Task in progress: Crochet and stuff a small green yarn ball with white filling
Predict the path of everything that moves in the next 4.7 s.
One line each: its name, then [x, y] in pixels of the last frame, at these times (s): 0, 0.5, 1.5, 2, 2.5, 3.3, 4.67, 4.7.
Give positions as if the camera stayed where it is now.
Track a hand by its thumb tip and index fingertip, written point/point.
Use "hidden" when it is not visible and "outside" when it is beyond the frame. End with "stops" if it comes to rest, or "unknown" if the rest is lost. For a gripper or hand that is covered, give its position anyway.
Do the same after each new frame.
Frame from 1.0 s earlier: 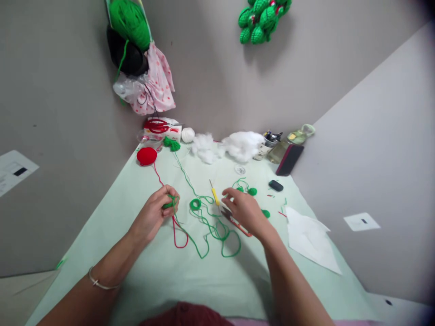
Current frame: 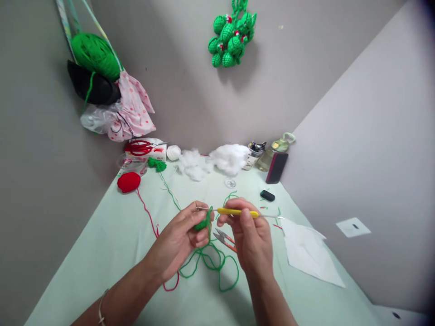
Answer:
small green crocheted ball: [203, 221] [204, 217] [212, 221] [226, 212] [221, 225] [218, 217] [221, 227] [221, 227]
yellow-handled crochet hook: [237, 212] [226, 223] [230, 221] [242, 215] [239, 225] [239, 224] [265, 225] [265, 225]
green yarn strand: [211, 258] [208, 253] [211, 254] [207, 241] [210, 253] [210, 256] [221, 258] [222, 258]
left hand: [208, 210]/[207, 212] [201, 202]/[209, 211] [209, 208]/[217, 219] [178, 201]/[170, 234] [207, 239]/[196, 234] [216, 222]/[217, 192] [216, 234]/[217, 183] [217, 234]/[216, 182]
right hand: [243, 206]/[229, 208] [217, 219]/[206, 210] [211, 226]/[213, 211] [225, 216]/[229, 209] [223, 229]/[227, 220] [230, 214]/[227, 206] [248, 220]/[237, 222] [247, 221]/[236, 222]

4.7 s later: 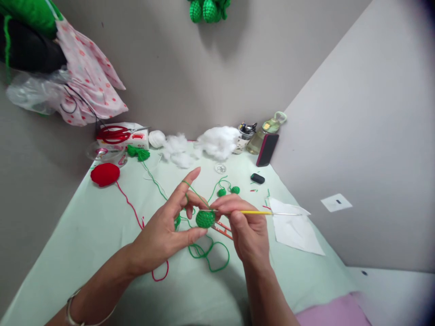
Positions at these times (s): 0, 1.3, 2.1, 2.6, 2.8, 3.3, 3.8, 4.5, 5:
small green crocheted ball: [205, 218] [203, 222] [208, 221] [196, 223] [198, 222] [199, 214] [207, 225] [201, 226] [212, 218]
yellow-handled crochet hook: [253, 212] [263, 220] [264, 248] [265, 216] [251, 210] [268, 219] [252, 210] [256, 214] [236, 272]
left hand: [202, 225]/[198, 168] [196, 227]/[208, 178] [210, 223]/[210, 185] [199, 235]/[210, 186] [201, 232]/[208, 183] [197, 208]/[211, 190] [214, 234]/[214, 193] [203, 233]/[216, 201] [213, 217]/[212, 193]
right hand: [234, 208]/[221, 211] [233, 216]/[218, 219] [232, 226]/[221, 221] [242, 212]/[232, 215] [237, 209]/[223, 216] [247, 210]/[237, 209] [237, 211]/[225, 213] [235, 215]/[221, 220] [218, 227]/[209, 226]

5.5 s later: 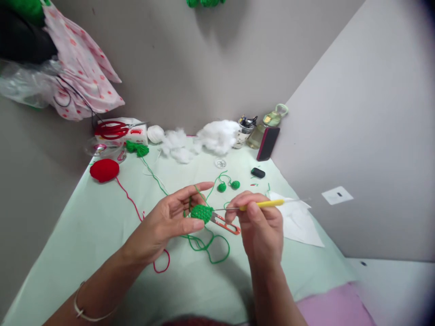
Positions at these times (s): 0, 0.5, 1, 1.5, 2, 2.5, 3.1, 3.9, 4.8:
small green crocheted ball: [201, 214] [210, 212] [210, 217] [209, 216] [209, 216] [208, 218] [209, 220] [205, 217] [201, 212]
yellow-handled crochet hook: [264, 204] [267, 212] [256, 208] [271, 202] [268, 205] [268, 208] [263, 206] [252, 203] [234, 237]
left hand: [208, 220]/[211, 185] [209, 211]/[215, 187] [213, 222]/[218, 190] [210, 215]/[216, 205] [209, 214]/[212, 207] [211, 218]/[213, 212] [210, 226]/[209, 175] [209, 223]/[210, 181] [203, 214]/[208, 181]
right hand: [249, 200]/[237, 205] [243, 204]/[235, 202] [236, 206]/[226, 206] [256, 195]/[244, 198] [249, 201]/[238, 205] [247, 205]/[235, 209] [245, 205]/[232, 210] [236, 203]/[227, 207] [215, 216]/[204, 217]

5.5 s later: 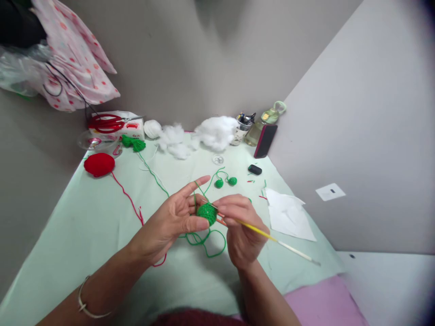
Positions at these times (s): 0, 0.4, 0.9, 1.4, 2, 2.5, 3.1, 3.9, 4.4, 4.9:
small green crocheted ball: [207, 214] [211, 210] [216, 213] [206, 213] [211, 212] [206, 216] [208, 211] [208, 213] [205, 211] [203, 208]
yellow-handled crochet hook: [254, 229] [247, 254] [258, 245] [265, 212] [256, 209] [252, 222] [255, 208] [248, 207] [261, 204] [263, 212]
left hand: [213, 218]/[209, 177] [215, 217]/[206, 176] [218, 219]/[211, 182] [207, 220]/[208, 177] [208, 216]/[217, 186] [212, 222]/[220, 186] [208, 205]/[217, 185] [211, 208]/[218, 188] [206, 201]/[215, 189] [203, 198]/[206, 198]
right hand: [229, 215]/[218, 211] [223, 219]/[212, 214] [229, 215]/[221, 214] [240, 206]/[231, 205] [231, 204]/[223, 202] [224, 214]/[216, 211] [231, 204]/[225, 204] [226, 199]/[219, 200] [241, 200]/[230, 200] [240, 204]/[231, 202]

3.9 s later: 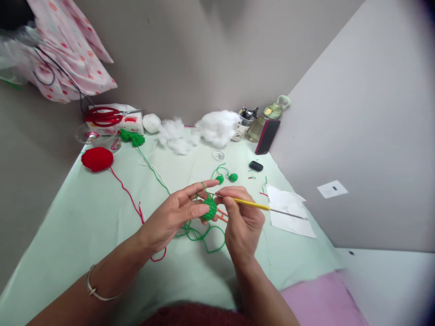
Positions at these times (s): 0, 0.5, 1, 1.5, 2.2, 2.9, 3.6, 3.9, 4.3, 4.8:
yellow-handled crochet hook: [250, 204] [264, 201] [266, 208] [263, 208] [263, 209] [261, 207] [256, 198] [253, 190] [252, 200] [249, 210]
left hand: [212, 205]/[219, 184] [207, 197]/[216, 185] [204, 194]/[207, 194] [204, 193]/[207, 196] [207, 196]/[211, 195] [210, 197]/[210, 197] [216, 203]/[215, 174] [209, 206]/[217, 182] [215, 222]/[216, 178] [216, 221]/[215, 178]
right hand: [227, 195]/[220, 197] [243, 196]/[232, 196] [242, 201]/[232, 198] [239, 200]/[230, 198] [237, 201]/[229, 199] [236, 200]/[227, 198] [234, 196]/[226, 198] [241, 189]/[231, 196] [231, 199]/[223, 201] [220, 203]/[215, 202]

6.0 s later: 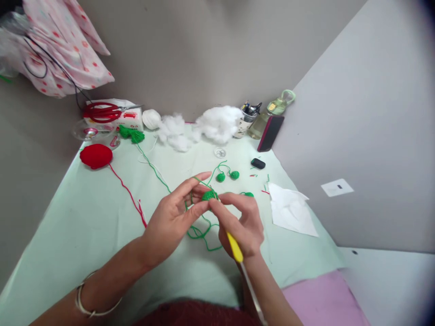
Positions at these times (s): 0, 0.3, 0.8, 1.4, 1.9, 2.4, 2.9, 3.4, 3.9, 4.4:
small green crocheted ball: [209, 197] [209, 209] [203, 210] [211, 209] [212, 210] [211, 212] [209, 211] [212, 213] [205, 204] [207, 212]
yellow-handled crochet hook: [234, 246] [259, 225] [259, 193] [257, 205] [255, 198] [256, 191] [256, 191] [254, 197] [234, 198] [237, 202]
left hand: [213, 198]/[211, 175] [214, 208]/[216, 179] [206, 215]/[215, 179] [213, 214]/[216, 174] [211, 209]/[215, 174] [210, 213]/[218, 179] [208, 206]/[217, 177] [216, 220]/[219, 180] [212, 213]/[201, 159] [214, 220]/[214, 174]
right hand: [218, 209]/[206, 204] [228, 208]/[218, 203] [240, 197]/[232, 200] [228, 201]/[222, 201] [234, 197]/[227, 198] [241, 192]/[233, 198] [243, 190]/[234, 194] [231, 198]/[225, 199] [212, 203]/[210, 196] [207, 205]/[207, 203]

